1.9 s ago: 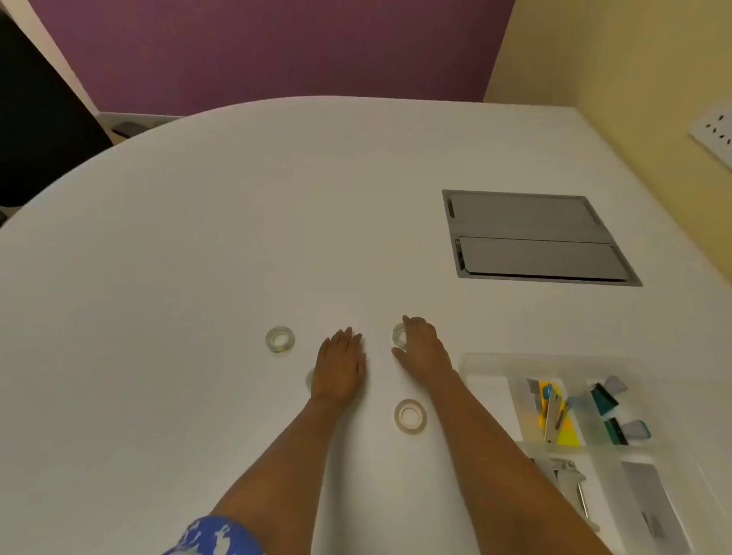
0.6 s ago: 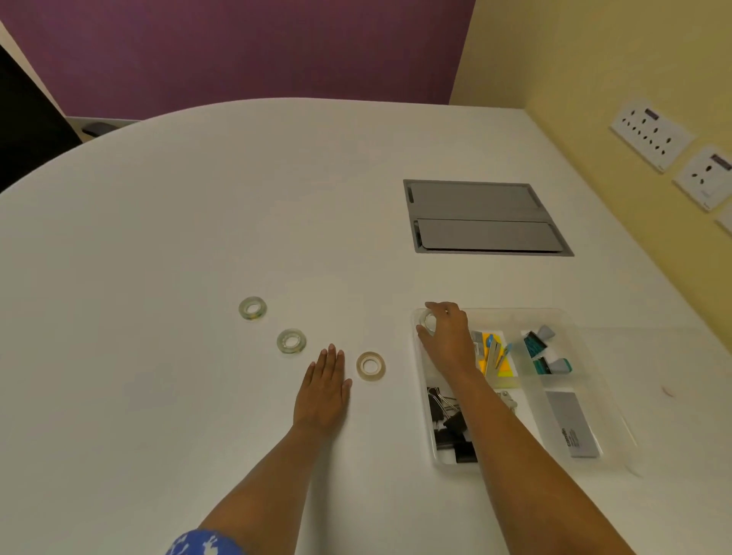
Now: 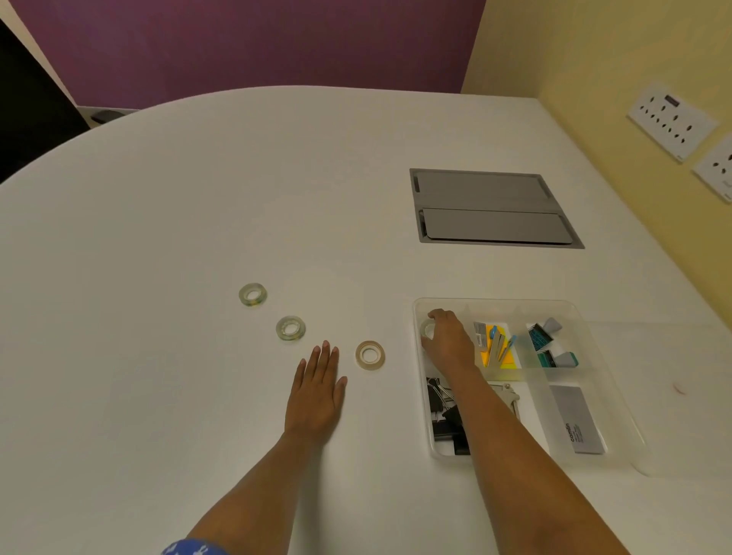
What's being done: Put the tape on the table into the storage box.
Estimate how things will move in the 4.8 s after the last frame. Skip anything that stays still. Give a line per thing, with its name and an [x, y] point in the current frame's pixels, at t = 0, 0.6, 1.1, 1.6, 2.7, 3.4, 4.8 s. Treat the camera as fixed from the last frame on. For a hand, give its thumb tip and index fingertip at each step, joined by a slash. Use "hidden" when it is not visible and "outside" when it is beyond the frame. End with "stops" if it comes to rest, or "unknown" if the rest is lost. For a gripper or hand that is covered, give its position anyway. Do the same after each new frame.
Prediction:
beige tape roll: [369, 355] [369, 355] [365, 353] [391, 312] hidden [436, 329] [436, 329]
clear tape roll: [291, 328] [291, 328] [291, 328] [291, 328] [291, 328] [287, 329] [438, 340]
right hand: [423, 336]/[431, 315] [431, 327]/[435, 309] [356, 358]/[365, 331] [388, 312]/[394, 289] [401, 307]/[406, 291] [279, 340]/[285, 310] [429, 352]/[434, 328]

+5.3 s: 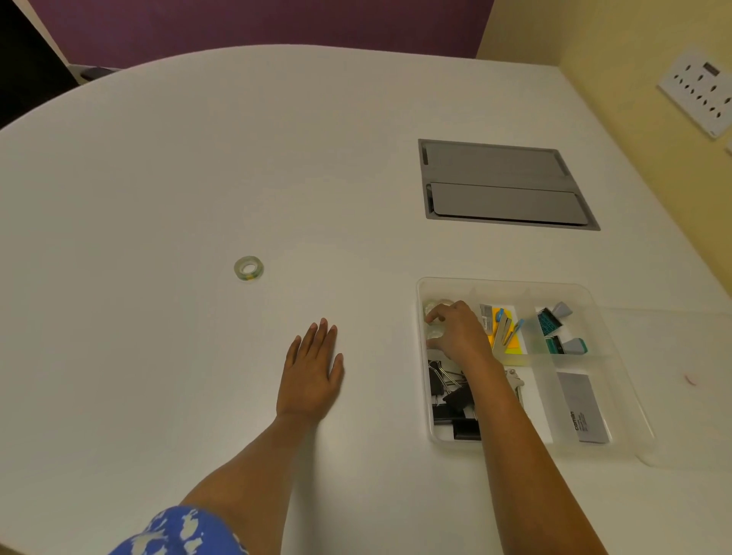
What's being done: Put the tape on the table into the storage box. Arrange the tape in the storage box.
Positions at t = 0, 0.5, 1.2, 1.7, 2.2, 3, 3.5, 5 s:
clear tape roll with yellow mark: [248, 268] [248, 268] [248, 268] [245, 267] [313, 258] [449, 318] stops
left hand: [335, 355]/[329, 323] [324, 356]/[322, 324] [260, 326]/[261, 299] [261, 322]/[262, 297] [260, 321]/[259, 293] [334, 344]/[320, 314] [356, 346]/[345, 317] [438, 317]/[443, 307]
right hand: [427, 344]/[430, 319] [400, 289]/[400, 277] [246, 279]/[261, 249] [240, 272]/[248, 246] [303, 267]/[319, 238] [450, 331]/[456, 304] [456, 320]/[459, 298] [486, 314]/[476, 302]

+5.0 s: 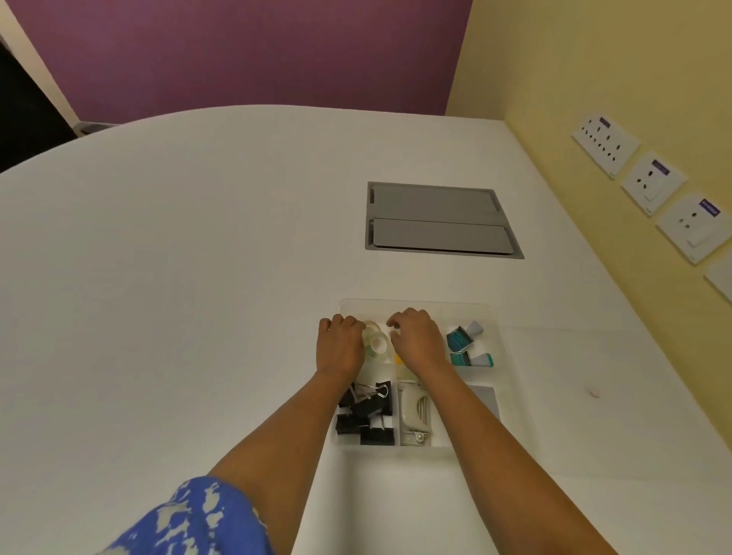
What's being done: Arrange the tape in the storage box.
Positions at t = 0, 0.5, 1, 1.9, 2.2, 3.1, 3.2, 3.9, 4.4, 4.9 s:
beige tape roll: [377, 342] [370, 338] [362, 334] [366, 335] [364, 333] hidden hidden [376, 331] stops
left hand: [355, 334]/[362, 325] [353, 334]/[349, 327] [362, 340]/[343, 333] [349, 337]/[344, 328] [356, 330]/[353, 326] [359, 337]/[356, 338] [363, 338]/[357, 339] [363, 328]/[358, 319] [371, 332]/[361, 315] [362, 330]/[360, 316]
right hand: [397, 330]/[391, 320] [380, 328]/[369, 321] [383, 328]/[373, 324] [384, 330]/[377, 327] [366, 327]/[371, 320] [384, 325]/[381, 322] [386, 326]/[381, 322] [390, 312]/[379, 308] [369, 332]/[369, 316] [373, 322]/[368, 312]

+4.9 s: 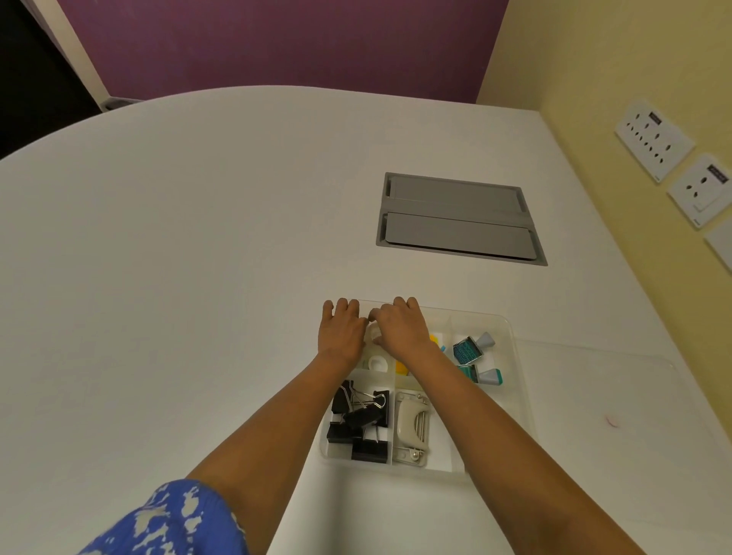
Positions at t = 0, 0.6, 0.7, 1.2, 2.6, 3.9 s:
left hand: [364, 333]/[363, 318] [361, 343]/[361, 340] [360, 343]/[360, 339] [357, 342]/[357, 337] [359, 348]/[356, 327] [346, 354]/[352, 336]
right hand: [376, 326]/[372, 314] [375, 349]/[369, 342] [376, 346]/[371, 341] [379, 347]/[372, 340] [387, 329]/[374, 323] [403, 363]/[396, 337]

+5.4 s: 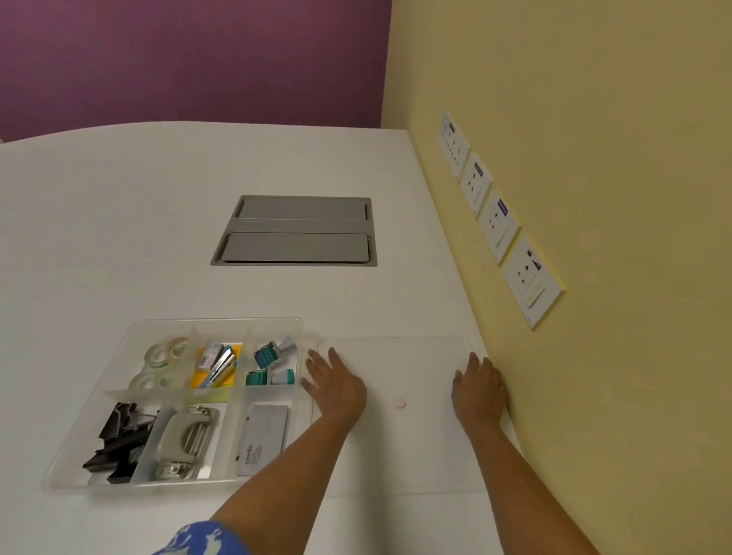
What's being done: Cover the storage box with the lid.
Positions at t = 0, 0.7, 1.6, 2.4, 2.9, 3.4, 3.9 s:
clear plastic lid: [399, 406] [402, 387] [299, 272] [189, 357] [193, 362] [210, 387] [209, 391]
left hand: [348, 375]/[325, 350] [333, 309]/[307, 304] [151, 202]/[163, 224] [92, 285]/[105, 292] [106, 308]/[114, 299] [120, 333]/[127, 326] [120, 335]/[136, 346]
right hand: [461, 371]/[477, 354] [497, 338]/[502, 328] [473, 276]/[442, 269] [289, 328]/[303, 295] [288, 322]/[299, 308] [306, 346]/[318, 340] [306, 326]/[316, 326]

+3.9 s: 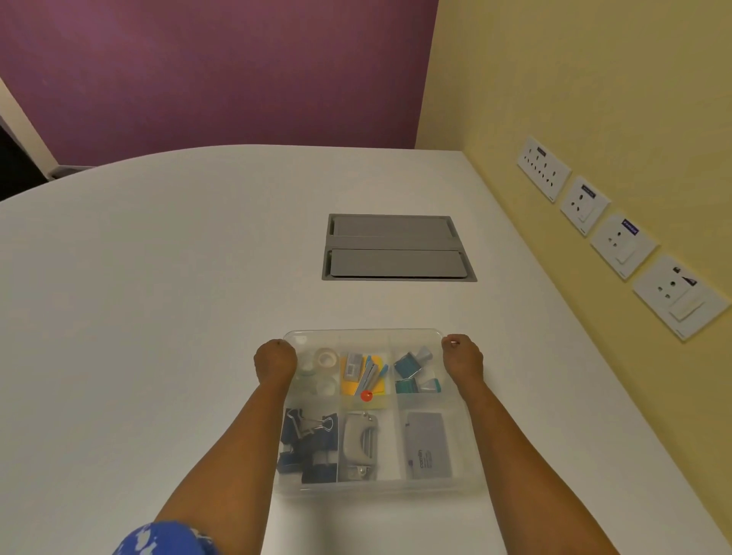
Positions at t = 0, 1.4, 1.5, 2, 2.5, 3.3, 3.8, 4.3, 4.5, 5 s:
left hand: [277, 346]/[286, 356] [285, 329]/[287, 349] [285, 330]/[286, 349] [283, 330]/[282, 338] [310, 361]/[295, 341] [308, 407]/[296, 382] [280, 415]/[270, 401] [253, 435]/[263, 454] [253, 436]/[258, 451] [328, 403]/[301, 370]
right hand: [450, 338]/[451, 338] [441, 326]/[435, 340] [441, 326]/[434, 340] [442, 328]/[442, 336] [419, 357]/[432, 335] [421, 403]/[432, 377] [462, 407]/[469, 393] [485, 427]/[469, 450] [484, 427]/[470, 441] [407, 405]/[432, 374]

